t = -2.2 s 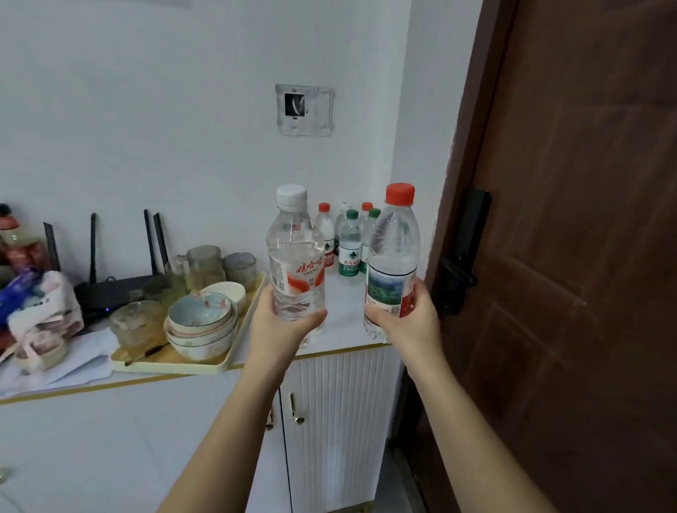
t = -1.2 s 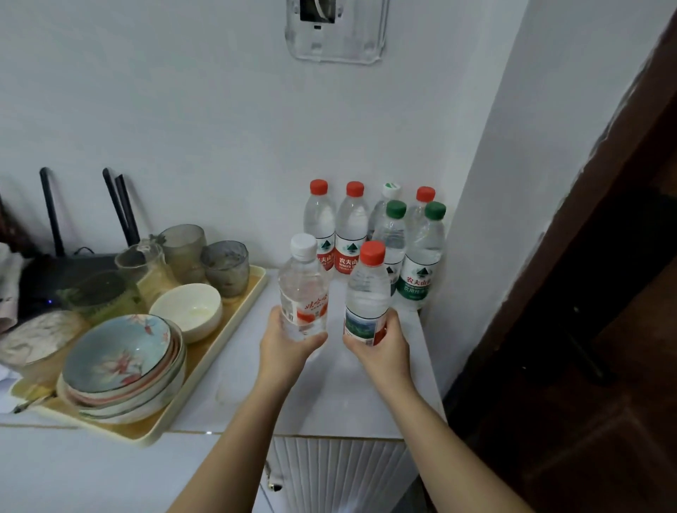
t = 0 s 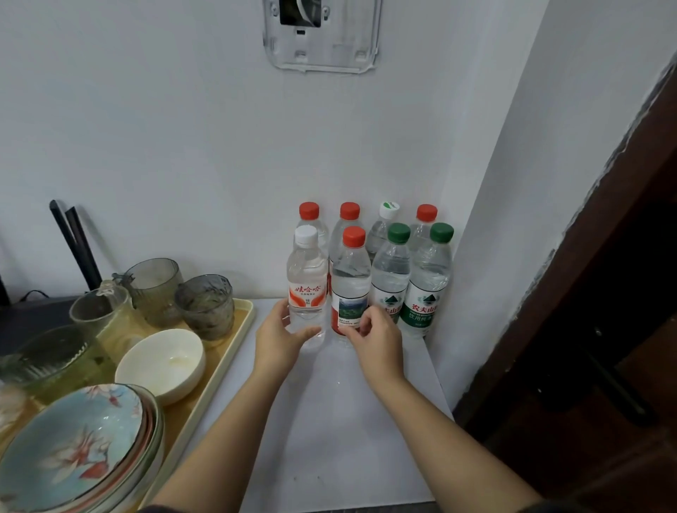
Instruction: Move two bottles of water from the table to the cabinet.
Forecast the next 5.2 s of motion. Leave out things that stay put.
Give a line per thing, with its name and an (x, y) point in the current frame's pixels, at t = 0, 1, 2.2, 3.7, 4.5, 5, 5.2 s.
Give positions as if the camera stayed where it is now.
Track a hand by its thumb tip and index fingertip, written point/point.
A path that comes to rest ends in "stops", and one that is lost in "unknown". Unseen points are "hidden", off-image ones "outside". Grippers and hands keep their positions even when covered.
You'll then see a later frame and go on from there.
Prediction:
left hand: (321, 329)/(299, 302) (319, 331)/(283, 301) outside unknown
right hand: (342, 329)/(365, 333) (347, 336)/(363, 328) outside unknown

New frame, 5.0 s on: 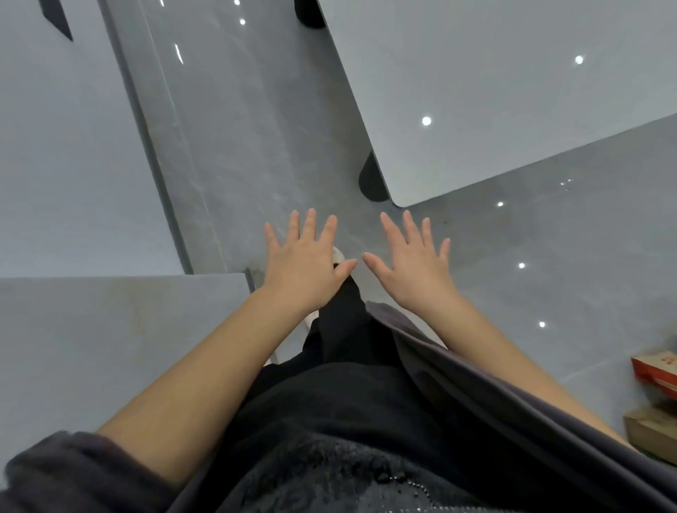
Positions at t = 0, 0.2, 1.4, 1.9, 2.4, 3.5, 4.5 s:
left hand: (354, 254)/(330, 209) (339, 201)/(318, 159) outside outside outside outside outside
right hand: (365, 250)/(387, 211) (360, 192)/(381, 156) outside outside outside outside outside

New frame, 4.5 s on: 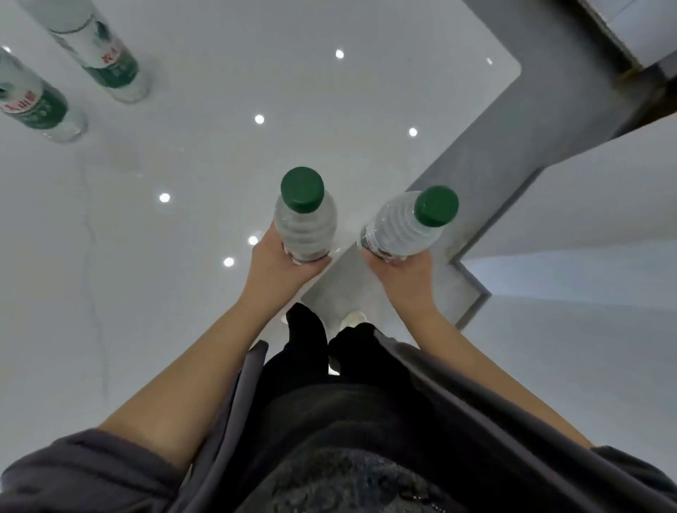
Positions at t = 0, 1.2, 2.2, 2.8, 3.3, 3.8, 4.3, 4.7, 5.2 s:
green-capped water bottle: (306, 219) outside hidden hidden hidden hidden outside outside outside
green-capped water bottle: (404, 225) outside hidden hidden hidden hidden outside outside outside
left hand: (327, 259)/(309, 248) outside unknown
right hand: (362, 250)/(382, 240) outside unknown

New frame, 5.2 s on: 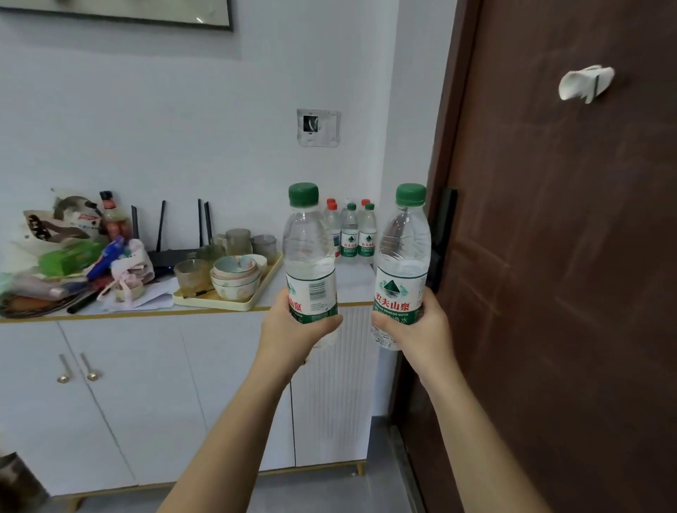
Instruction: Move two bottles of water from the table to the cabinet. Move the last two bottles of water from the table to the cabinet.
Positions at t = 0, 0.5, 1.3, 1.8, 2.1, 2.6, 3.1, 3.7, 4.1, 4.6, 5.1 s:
green-capped water bottle: (310, 267) (327, 234) (344, 247) (345, 249) (346, 250) (350, 249) (348, 249) (350, 245) (350, 245) hidden hidden
green-capped water bottle: (401, 268) (389, 242) (379, 260) (370, 264) (368, 265) (373, 263) (368, 262) (370, 255) (370, 255) hidden hidden
left hand: (342, 318)/(318, 291) (344, 264)/(330, 247) (353, 262)/(343, 252) (357, 261)/(346, 251) (354, 267)/(347, 254) (358, 265)/(348, 255) (357, 265)/(344, 255) (333, 286)/(310, 276) (290, 349)/(253, 351) outside outside
right hand: (371, 317)/(397, 284) (359, 262)/(377, 243) (359, 261)/(371, 251) (359, 264)/(367, 252) (359, 265)/(367, 252) (363, 264)/(369, 253) (363, 266)/(370, 250) (356, 284)/(363, 266) (303, 333)/(295, 309) outside outside

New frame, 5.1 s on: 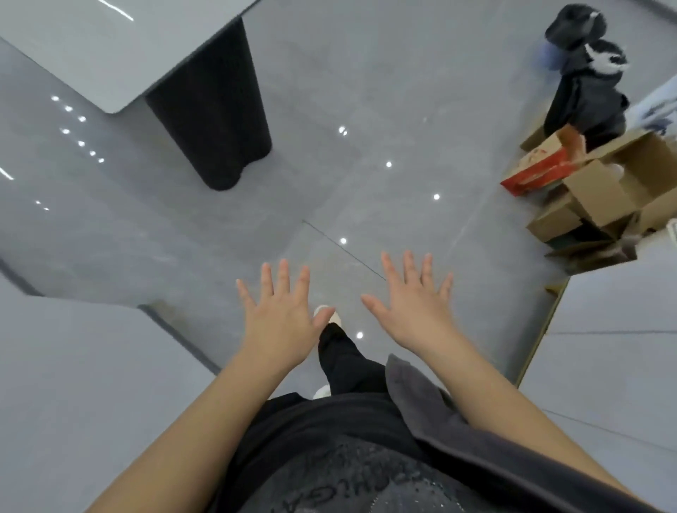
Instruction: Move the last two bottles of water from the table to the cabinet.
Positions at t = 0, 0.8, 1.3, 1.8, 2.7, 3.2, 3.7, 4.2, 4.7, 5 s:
left hand: (332, 300)/(302, 258) (187, 196)/(152, 180) (69, 140)/(48, 123) (14, 71)/(3, 59) outside outside outside outside outside outside
right hand: (365, 290)/(388, 248) (215, 180)/(220, 141) (92, 135)/(114, 104) (52, 69)/(77, 47) outside outside outside outside outside outside

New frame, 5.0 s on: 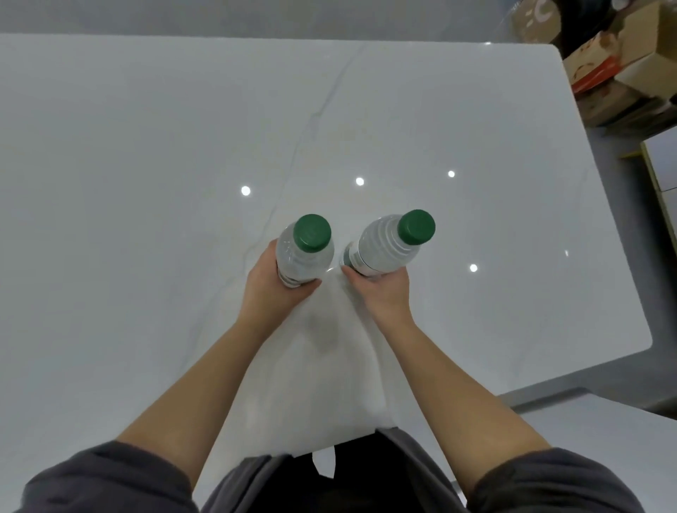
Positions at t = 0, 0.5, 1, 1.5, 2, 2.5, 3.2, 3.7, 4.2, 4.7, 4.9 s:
green-capped water bottle: (304, 252) (346, 303) (461, 385) outside outside hidden hidden hidden hidden hidden outside
green-capped water bottle: (385, 244) (443, 322) (568, 461) outside hidden hidden hidden hidden hidden hidden hidden
left hand: (320, 279)/(297, 253) (357, 336)/(345, 307) (466, 433)/(460, 399) outside outside unknown
right hand: (343, 267)/(361, 255) (389, 327)/(409, 316) (492, 435)/(510, 439) outside outside unknown

